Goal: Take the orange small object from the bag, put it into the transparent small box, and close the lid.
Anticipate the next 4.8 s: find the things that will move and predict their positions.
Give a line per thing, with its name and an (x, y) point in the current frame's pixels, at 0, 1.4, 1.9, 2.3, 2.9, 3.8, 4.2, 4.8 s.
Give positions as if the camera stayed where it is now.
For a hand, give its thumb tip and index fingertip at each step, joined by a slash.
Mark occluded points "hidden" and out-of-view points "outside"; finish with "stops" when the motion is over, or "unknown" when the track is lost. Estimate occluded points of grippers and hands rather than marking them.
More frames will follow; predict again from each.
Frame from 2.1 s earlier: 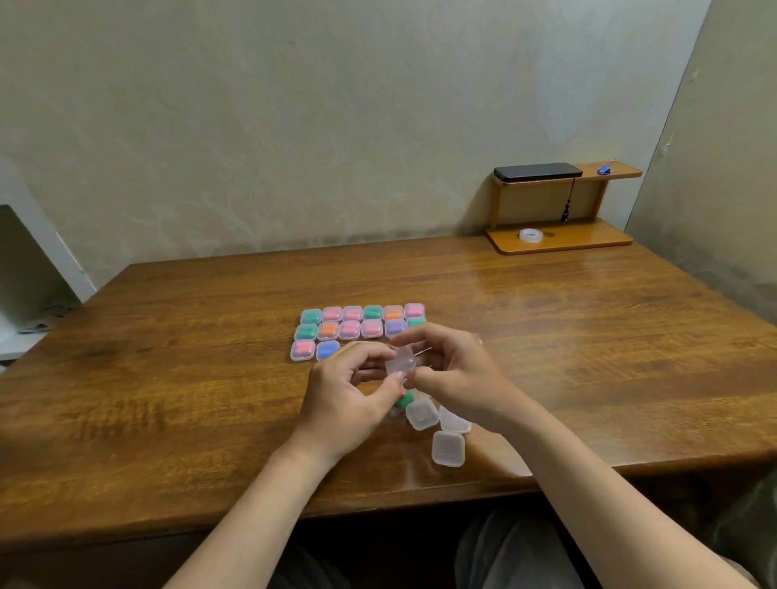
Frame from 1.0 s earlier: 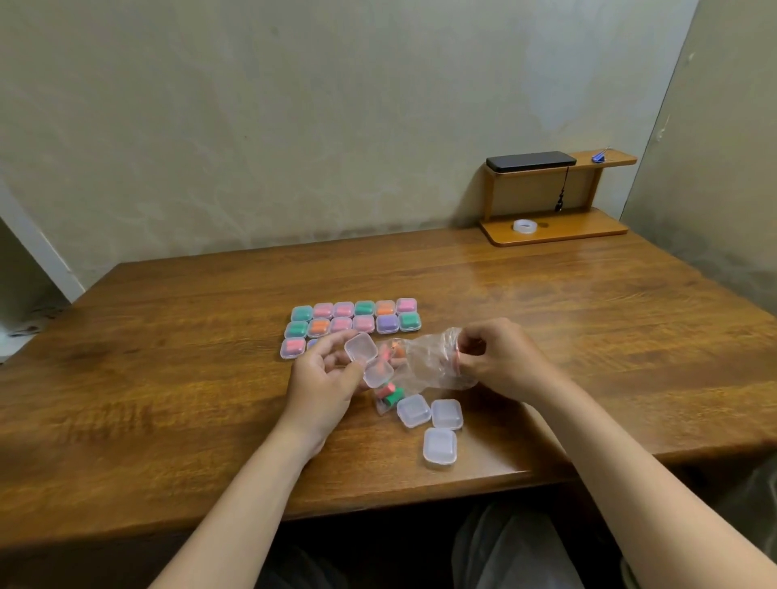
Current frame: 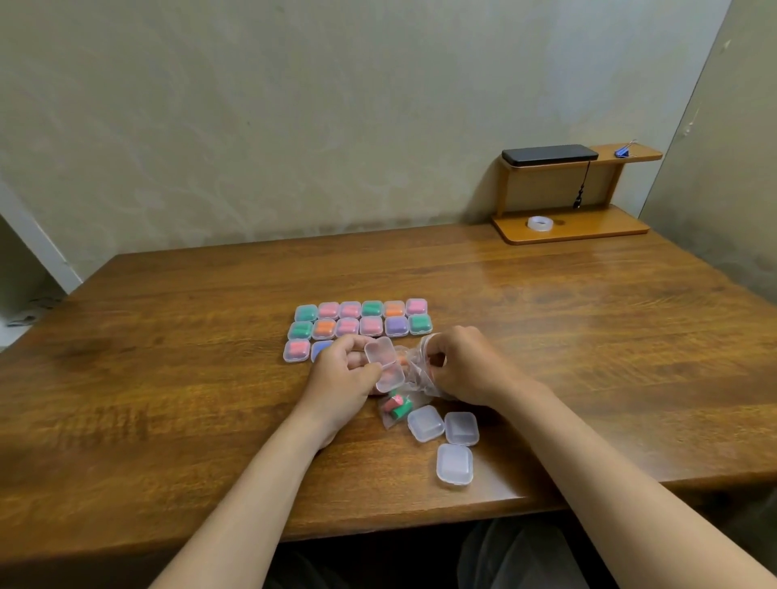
small transparent hinged box: (385, 364) (380, 359) (415, 356) (404, 356) (368, 369) (370, 361) (374, 362) (381, 366)
clear plastic zip bag: (413, 376) (430, 416) (430, 416) (430, 416) (430, 416) (417, 382) (417, 370) (418, 369)
pale pink earplug: hidden (483, 341) (417, 362) (406, 369) (382, 377) (377, 369) (380, 371) (387, 375)
left hand: (378, 366)/(381, 349) (373, 363)/(381, 346) (405, 354)/(407, 318) (409, 364)/(404, 329) (377, 370)/(374, 354) (377, 365)/(379, 348) (379, 367)/(387, 357) (385, 370)/(396, 360)
right hand: (431, 363)/(435, 379) (483, 344)/(480, 340) (423, 363)/(420, 358) (418, 370)/(407, 364) (467, 344)/(484, 351) (419, 367)/(425, 378) (426, 361)/(429, 371) (430, 365)/(433, 375)

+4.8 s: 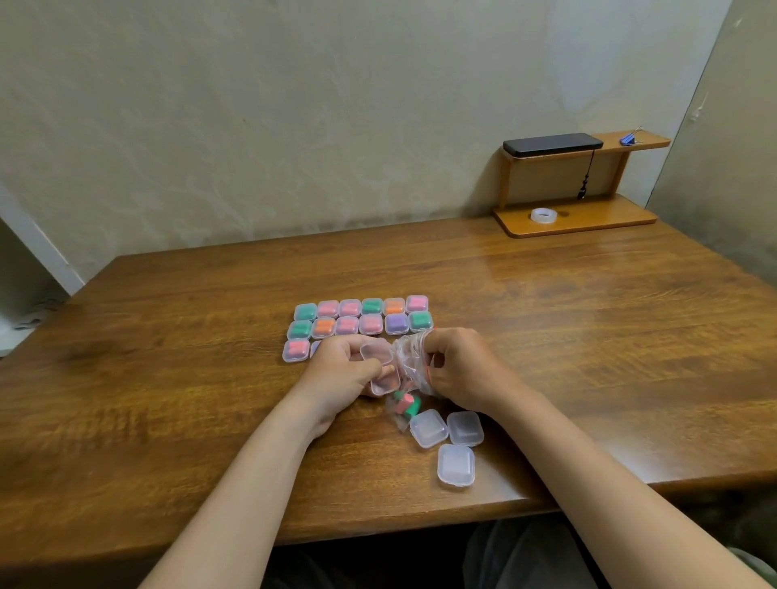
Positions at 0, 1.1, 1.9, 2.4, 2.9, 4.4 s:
small transparent hinged box: (381, 366) (373, 364) (424, 354) (429, 347) (429, 347) (376, 356)
clear plastic zip bag: (412, 373) (433, 369) (406, 374) stops
pale pink earplug: (387, 374) (379, 370) (433, 361) hidden hidden hidden
pale pink earplug: hidden hidden (488, 337) (451, 349) (441, 357) hidden
left hand: (385, 369)/(396, 359) (375, 368)/(387, 358) (433, 348)/(436, 337) (442, 342)/(442, 326) (439, 348)/(445, 337) (369, 364)/(375, 345)
right hand: (431, 363)/(433, 374) (434, 352)/(430, 346) (487, 343)/(493, 345) (458, 348)/(464, 347) (447, 352)/(454, 355) (373, 357)/(376, 347)

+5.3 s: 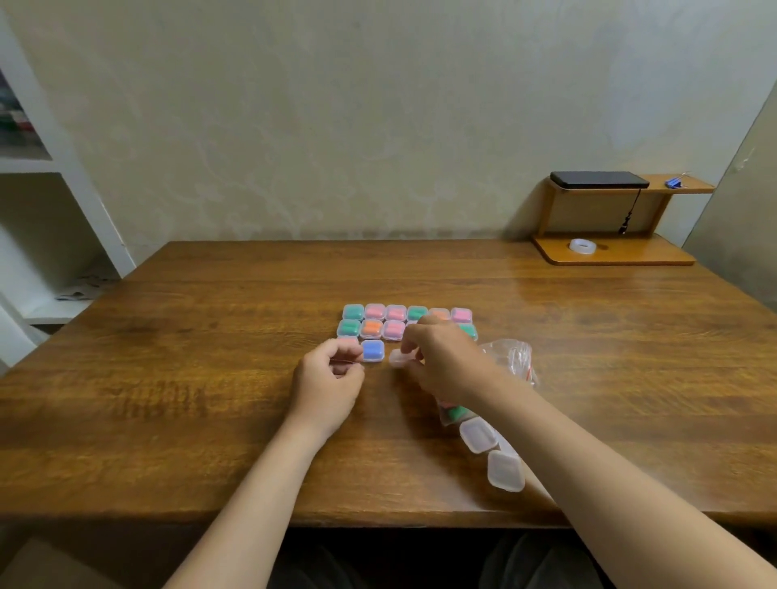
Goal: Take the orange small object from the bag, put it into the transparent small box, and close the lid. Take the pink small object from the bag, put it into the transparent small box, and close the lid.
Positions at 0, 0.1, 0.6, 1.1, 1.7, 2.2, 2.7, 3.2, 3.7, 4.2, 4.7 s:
small transparent hinged box: (478, 435) (478, 435) (478, 435) (478, 435) (478, 435) (478, 432) (475, 427) (499, 366) (502, 364) (502, 375) (444, 367)
left hand: (358, 364)/(364, 347) (357, 363)/(363, 349) (358, 365)/(364, 354) (366, 367)/(374, 350) (424, 385)/(426, 380) (499, 434)/(491, 418) (489, 437)/(495, 393) (502, 361)/(495, 350) (504, 378)/(506, 354) (488, 356)/(493, 355) (438, 340)/(447, 329)
right hand: (407, 354)/(397, 343) (407, 353)/(396, 343) (410, 350)/(398, 347) (404, 350)/(392, 343) (436, 340)/(420, 338) (512, 355)/(497, 350) (518, 362)/(504, 355) (500, 379)/(496, 346) (509, 376)/(496, 340) (515, 389)/(491, 347) (537, 356)/(540, 345)

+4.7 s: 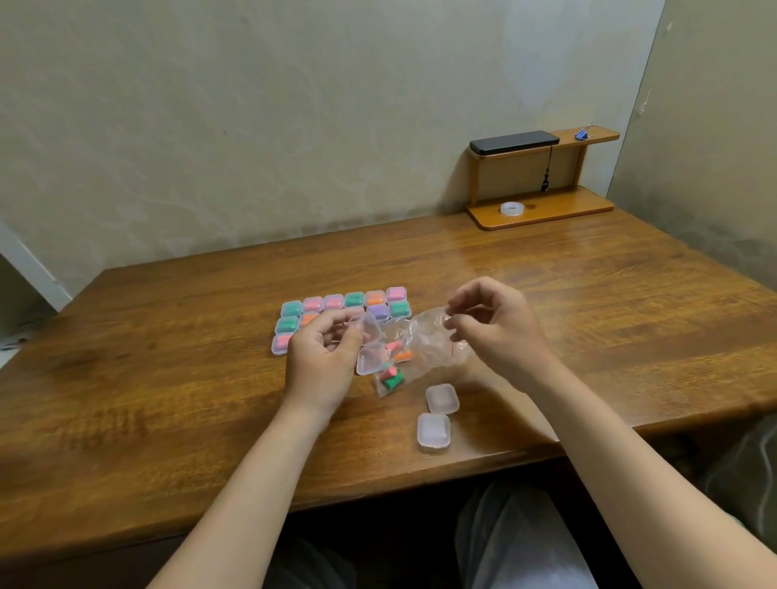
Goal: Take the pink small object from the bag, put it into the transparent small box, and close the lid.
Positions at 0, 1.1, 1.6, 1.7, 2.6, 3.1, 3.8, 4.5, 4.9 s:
small transparent hinged box: (369, 345) (372, 352) (373, 355) (373, 356) (373, 357) (361, 349) (366, 336) (347, 343) (356, 357)
clear plastic zip bag: (419, 347) (393, 340) (393, 341) (392, 341) (399, 333) (363, 348) (363, 348) (363, 348) (390, 334)
left hand: (358, 320)/(362, 308) (364, 341)/(367, 323) (364, 342)/(371, 326) (364, 343)/(371, 327) (364, 343)/(368, 327) (355, 337)/(357, 323) (361, 327)/(360, 322) (361, 346)/(349, 331) (359, 359)/(355, 349)
right hand: (453, 319)/(451, 308) (414, 349)/(410, 354) (415, 351)/(415, 363) (412, 353)/(421, 364) (442, 330)/(437, 326) (452, 299)/(441, 295) (373, 344)/(372, 335) (430, 308)/(419, 299) (439, 325)/(446, 328)

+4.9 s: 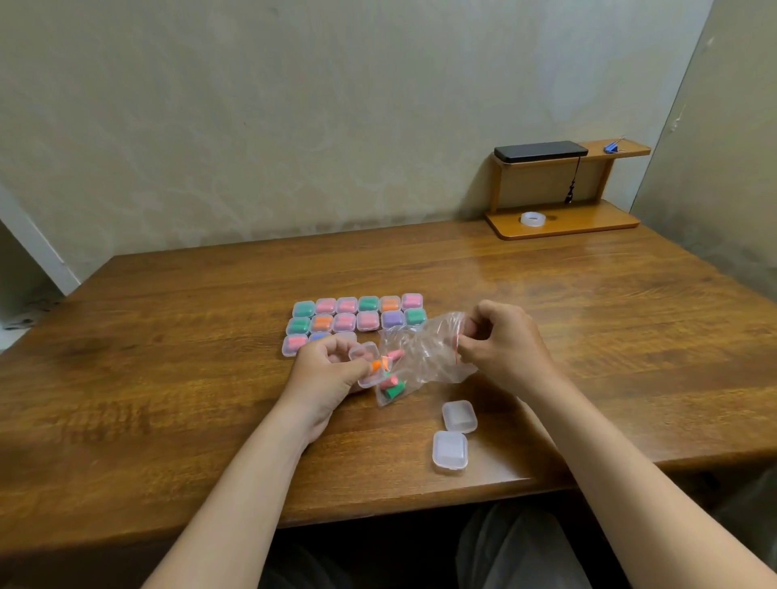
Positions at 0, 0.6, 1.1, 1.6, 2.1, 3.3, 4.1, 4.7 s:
small transparent hinged box: (369, 364) (372, 366) (373, 370) (375, 373) (373, 373) (369, 373) (375, 355) (404, 353)
clear plastic zip bag: (425, 355) (412, 360) (399, 365) (397, 368) (398, 367) (419, 363) (406, 382) (406, 382)
orange earplug: (376, 364) (380, 367) (382, 371) (384, 375) (383, 374) (377, 375) (381, 357) (404, 357)
orange earplug: (385, 362) hidden hidden hidden hidden (436, 361) (470, 331) (412, 353)
left hand: (373, 368)/(369, 357) (380, 368)/(375, 359) (382, 372)/(376, 360) (382, 377)/(377, 361) (383, 374)/(379, 359) (378, 370)/(376, 359) (383, 353)/(378, 343) (404, 345)/(411, 337)
right hand: (458, 338)/(467, 342) (411, 359)/(421, 371) (413, 365)/(424, 376) (410, 367)/(420, 379) (406, 371)/(406, 365) (440, 361)/(433, 354) (474, 330)/(470, 324) (421, 353)/(415, 342)

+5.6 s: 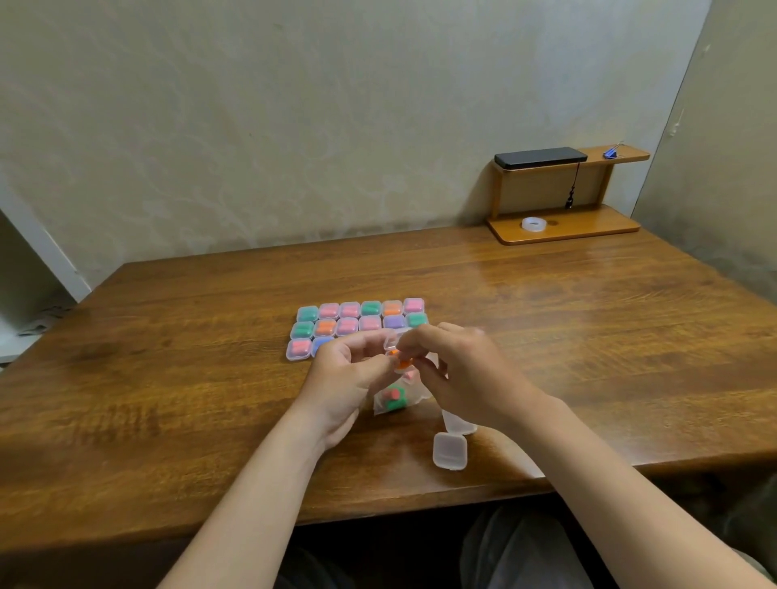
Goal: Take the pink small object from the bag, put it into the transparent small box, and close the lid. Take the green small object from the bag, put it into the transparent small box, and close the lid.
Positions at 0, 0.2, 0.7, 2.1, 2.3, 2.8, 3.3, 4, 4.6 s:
small transparent hinged box: (398, 351) (399, 348) (395, 344) (373, 345) stops
small transparent hinged box: (459, 423) (459, 423) (459, 423) (459, 423) (459, 423) (459, 423) (459, 423) (458, 415) (471, 378)
orange earplug: (393, 353) (395, 353) (392, 346) (368, 345) (364, 345) (363, 344) (370, 347) (380, 351) (380, 351)
orange earplug: (404, 362) (406, 357) (401, 344) (371, 342) (367, 342) (367, 343) (372, 344) (382, 347) (382, 347)
left hand: (402, 356)/(409, 337) (414, 371)/(400, 331) (396, 355)/(397, 327) (334, 367)/(341, 365) (333, 366)/(340, 363) (334, 364)/(341, 362) (395, 374)/(395, 372) (478, 410)/(465, 391) (485, 363)/(475, 371)
right hand: (415, 361)/(396, 345) (416, 358)/(398, 342) (406, 348)/(398, 326) (388, 338)/(375, 332) (387, 342)/(373, 334) (379, 345)/(368, 334) (449, 317)/(428, 318) (507, 368)/(482, 362) (491, 369)/(477, 354)

